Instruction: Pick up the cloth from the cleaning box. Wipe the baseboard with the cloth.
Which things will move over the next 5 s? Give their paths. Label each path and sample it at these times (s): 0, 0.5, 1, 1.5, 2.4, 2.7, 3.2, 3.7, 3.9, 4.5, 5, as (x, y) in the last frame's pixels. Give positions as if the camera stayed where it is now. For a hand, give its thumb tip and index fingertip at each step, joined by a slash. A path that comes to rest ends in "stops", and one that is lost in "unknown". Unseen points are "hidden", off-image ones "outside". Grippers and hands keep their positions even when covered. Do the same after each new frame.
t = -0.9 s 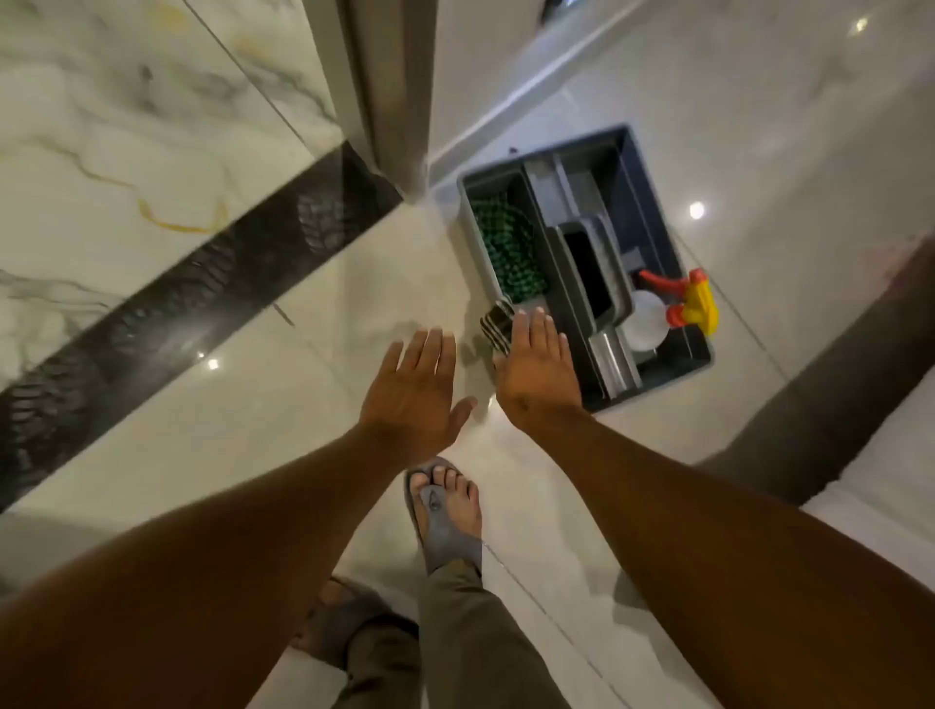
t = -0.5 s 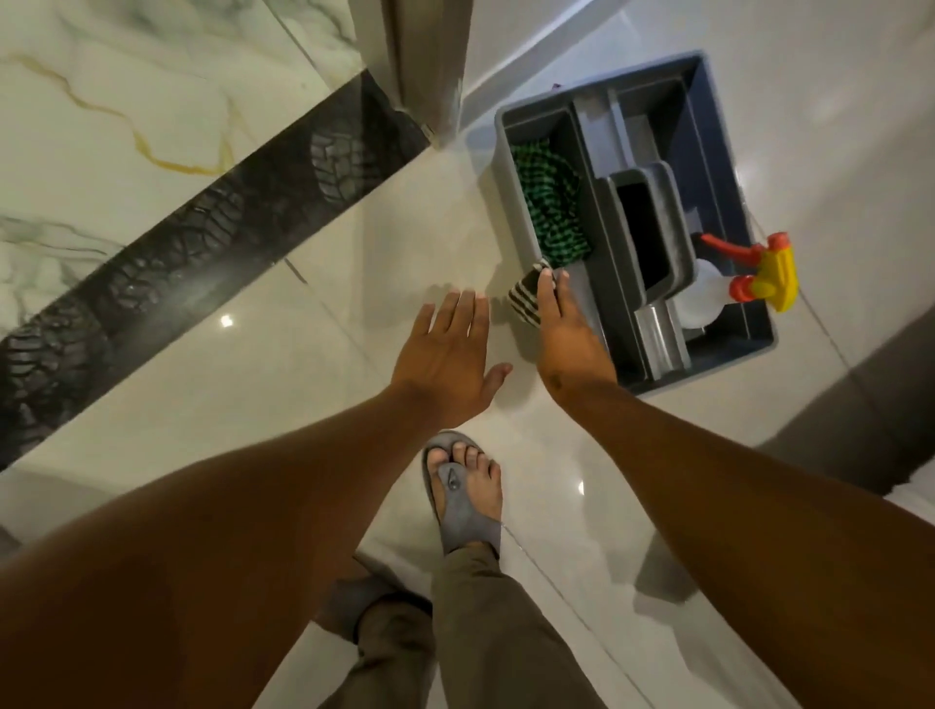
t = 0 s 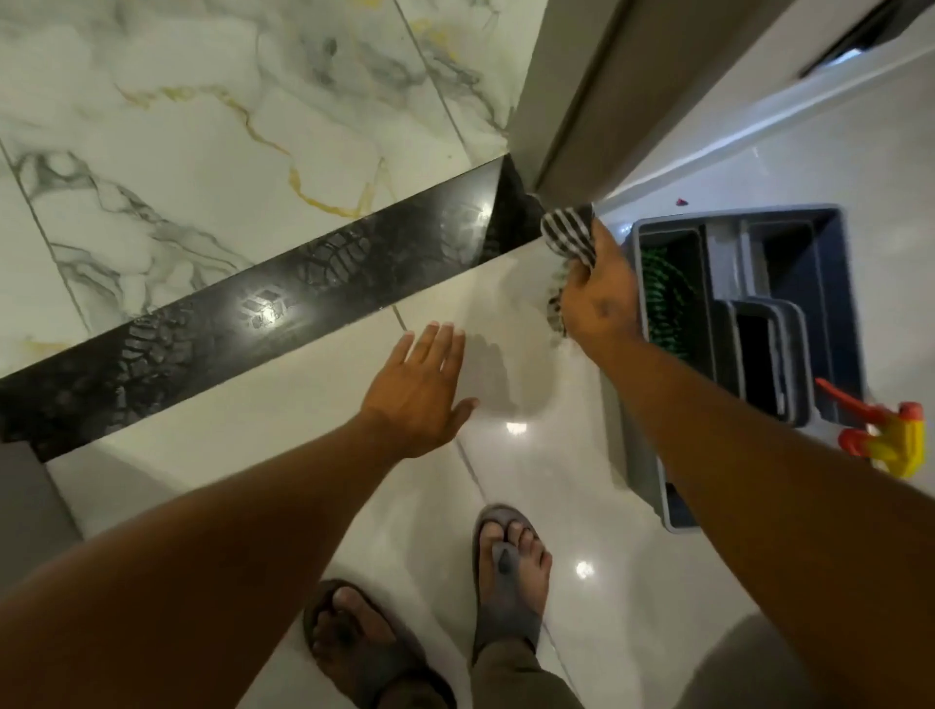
black and white striped cloth: (567, 256) (465, 228) (475, 197) (475, 191) (323, 279) (447, 187) (460, 184) (278, 298) (340, 246) (164, 352) (28, 399)
left hand: (477, 393)/(458, 327) (428, 397)/(413, 334) (423, 395)/(411, 336) (423, 395)/(410, 335) (298, 427)/(266, 381) (295, 432)/(262, 383) (298, 434)/(263, 382) (247, 460)/(206, 425) (220, 473)/(159, 451) (197, 469)/(123, 478) (204, 469)/(124, 477)
right hand: (575, 257)/(586, 215) (452, 247)/(467, 211) (458, 222)/(477, 186) (445, 203)/(476, 177) (333, 308)/(318, 274) (420, 196)/(452, 169) (454, 209)/(463, 172) (293, 327)/(282, 296) (318, 264)/(342, 230) (181, 381)/(161, 343) (58, 433)/(34, 407)

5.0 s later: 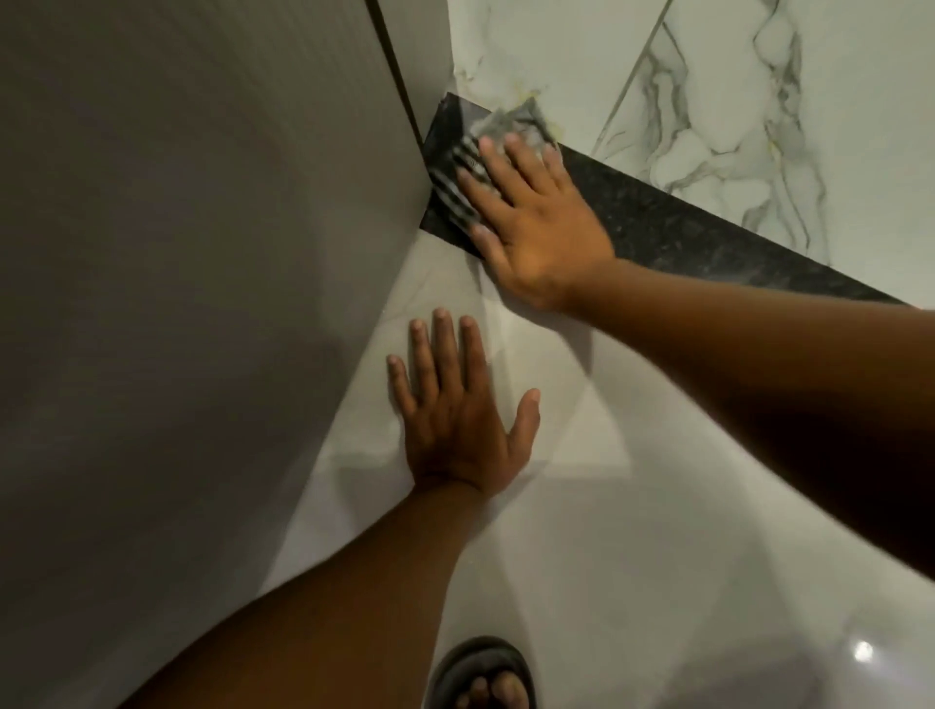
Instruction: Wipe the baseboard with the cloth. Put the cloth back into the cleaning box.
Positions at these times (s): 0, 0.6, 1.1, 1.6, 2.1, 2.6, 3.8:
black and white striped cloth: (489, 158) (509, 170) (497, 188) (503, 191) (700, 289) outside outside
left hand: (523, 395)/(458, 320) (524, 391)/(460, 320) (536, 392)/(474, 318) (522, 391)/(458, 318) (572, 405)/(512, 330) (906, 563)/(898, 458) outside
right hand: (475, 221)/(472, 168) (520, 234)/(494, 186) (512, 250)/(481, 202) (498, 255)/(478, 199) (663, 341)/(675, 283) outside outside

